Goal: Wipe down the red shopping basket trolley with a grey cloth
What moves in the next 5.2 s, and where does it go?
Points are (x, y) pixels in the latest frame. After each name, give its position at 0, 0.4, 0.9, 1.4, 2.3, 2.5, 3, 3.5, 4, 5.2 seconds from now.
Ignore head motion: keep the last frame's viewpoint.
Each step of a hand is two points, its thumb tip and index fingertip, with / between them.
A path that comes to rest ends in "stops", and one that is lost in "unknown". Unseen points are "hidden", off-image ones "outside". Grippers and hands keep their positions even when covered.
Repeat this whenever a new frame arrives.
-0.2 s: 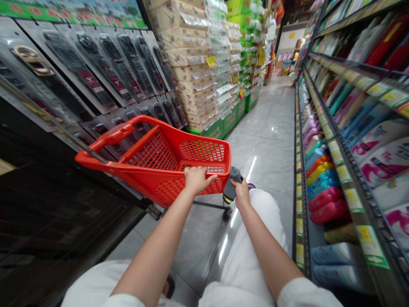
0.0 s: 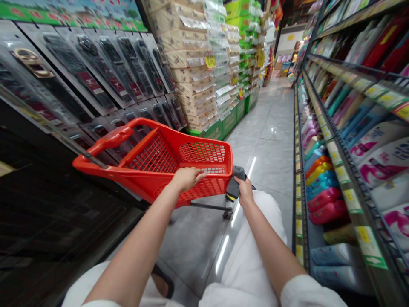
red shopping basket trolley: (166, 165) (162, 172) (147, 185) (137, 191) (138, 188) (137, 189) (136, 190) stops
grey cloth: (235, 182) (236, 183) (231, 182) (203, 180) (220, 181) (221, 172) (219, 176) stops
left hand: (206, 175)/(201, 178) (203, 180)/(194, 185) (196, 180)/(187, 187) (191, 175)/(186, 188) (195, 174)/(187, 187) (196, 174)/(189, 186) (196, 175)/(189, 185) stops
right hand: (233, 177)/(235, 173) (234, 178)/(236, 174) (231, 177)/(232, 172) (206, 195)/(197, 174) (218, 181)/(218, 177) (219, 176)/(219, 170) (217, 179)/(218, 172) (213, 183)/(214, 171) (216, 182)/(216, 173) (214, 179)/(218, 172)

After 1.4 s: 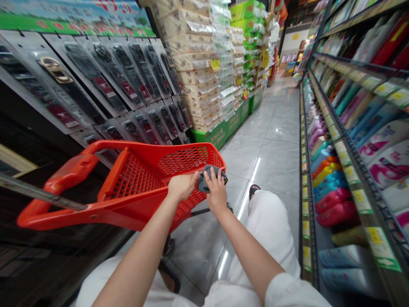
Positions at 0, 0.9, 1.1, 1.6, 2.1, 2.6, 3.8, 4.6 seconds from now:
grey cloth: (210, 178) (226, 180) (227, 172) (225, 175) (220, 179) (221, 179) (223, 177) (220, 165)
left hand: (199, 173)/(193, 186) (202, 173)/(194, 185) (202, 173)/(196, 184) (203, 174)/(196, 183) (203, 173)/(197, 182) (203, 172)/(198, 180) (203, 171)/(197, 180) (208, 169)/(202, 176)
right hand: (213, 194)/(204, 173) (224, 180)/(224, 176) (225, 175)/(225, 169) (223, 178)/(224, 172) (219, 182)/(220, 171) (221, 181)/(221, 173) (220, 178)/(224, 172) (224, 171)/(217, 159)

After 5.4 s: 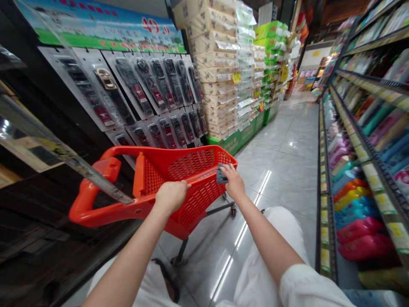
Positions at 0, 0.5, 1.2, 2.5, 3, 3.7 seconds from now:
grey cloth: (221, 175) (211, 183) (219, 184) (248, 178) (220, 187) (210, 197)
left hand: (188, 185)/(182, 189) (189, 187)/(182, 192) (195, 186)/(188, 190) (198, 183)/(189, 190) stops
right hand: (229, 183)/(218, 168) (219, 190)/(207, 177) (224, 192)/(221, 174) (249, 178)/(252, 170) (218, 196)/(219, 181) (211, 208)/(208, 191)

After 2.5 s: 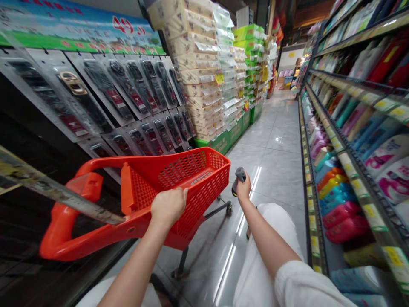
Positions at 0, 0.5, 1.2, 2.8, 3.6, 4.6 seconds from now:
red shopping basket trolley: (155, 194) (156, 194) (156, 194) (161, 189) (163, 188) (164, 189)
grey cloth: (239, 178) (211, 191) (202, 202) (223, 172) (212, 191) (202, 203)
left hand: (187, 190)/(178, 198) (187, 190)/(179, 198) (187, 190)/(178, 198) (195, 183)/(185, 191) (197, 180)/(188, 187) (196, 180)/(188, 187)
right hand: (240, 178)/(242, 170) (211, 200)/(210, 185) (203, 213)/(199, 196) (220, 176)/(225, 167) (209, 203)/(212, 184) (202, 217)/(197, 199)

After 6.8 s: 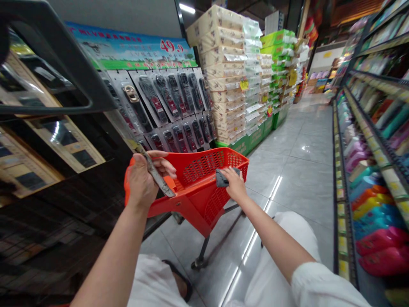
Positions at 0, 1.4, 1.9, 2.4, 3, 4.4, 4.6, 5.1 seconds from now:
red shopping basket trolley: (192, 185) (190, 181) (192, 179) (193, 180) (194, 180) (200, 174) stops
grey cloth: (223, 178) (239, 166) (240, 168) (207, 191) (207, 194) (217, 197) (217, 202) (224, 184)
left hand: (139, 151)/(167, 155) (144, 160)/(164, 178) (148, 156)/(166, 177) (156, 151)/(173, 171) (157, 152)/(175, 171) (170, 145)/(186, 164) (169, 145)/(185, 164) (163, 148)/(180, 169)
right hand: (230, 187)/(218, 171) (246, 173)/(239, 161) (243, 176)/(239, 166) (215, 199)/(205, 184) (216, 199)/(204, 186) (222, 203)/(212, 193) (223, 211)/(213, 200) (221, 193)/(223, 180)

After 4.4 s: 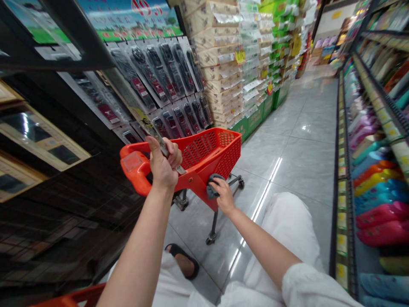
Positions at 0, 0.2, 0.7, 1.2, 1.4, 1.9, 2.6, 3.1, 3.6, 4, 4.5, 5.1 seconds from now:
red shopping basket trolley: (189, 164) (189, 163) (190, 163) (190, 163) (190, 164) (189, 163) (191, 163) (191, 162) (190, 161) (183, 165) (179, 166) (178, 165)
grey cloth: (214, 185) (215, 190) (221, 171) (218, 172) (217, 188) (216, 196) (228, 200) (221, 203) (218, 207) (201, 201) (213, 162) (196, 180)
left hand: (144, 131)/(170, 153) (143, 131)/(169, 153) (136, 135)/(163, 160) (137, 136)/(164, 160) (138, 135)/(163, 159) (137, 135)/(163, 158) (137, 135)/(165, 161) (141, 133)/(166, 159) (142, 132)/(165, 157) (141, 134)/(166, 157) (149, 134)/(173, 153) (150, 132)/(177, 150)
right hand: (219, 191)/(209, 181) (221, 199)/(210, 188) (218, 180)/(219, 167) (215, 184)/(219, 171) (218, 199)/(217, 181) (215, 208)/(214, 191) (225, 199)/(225, 190) (220, 204)/(218, 197) (216, 208)/(215, 202) (199, 199)/(203, 191) (211, 166)/(215, 155) (197, 194)/(189, 174)

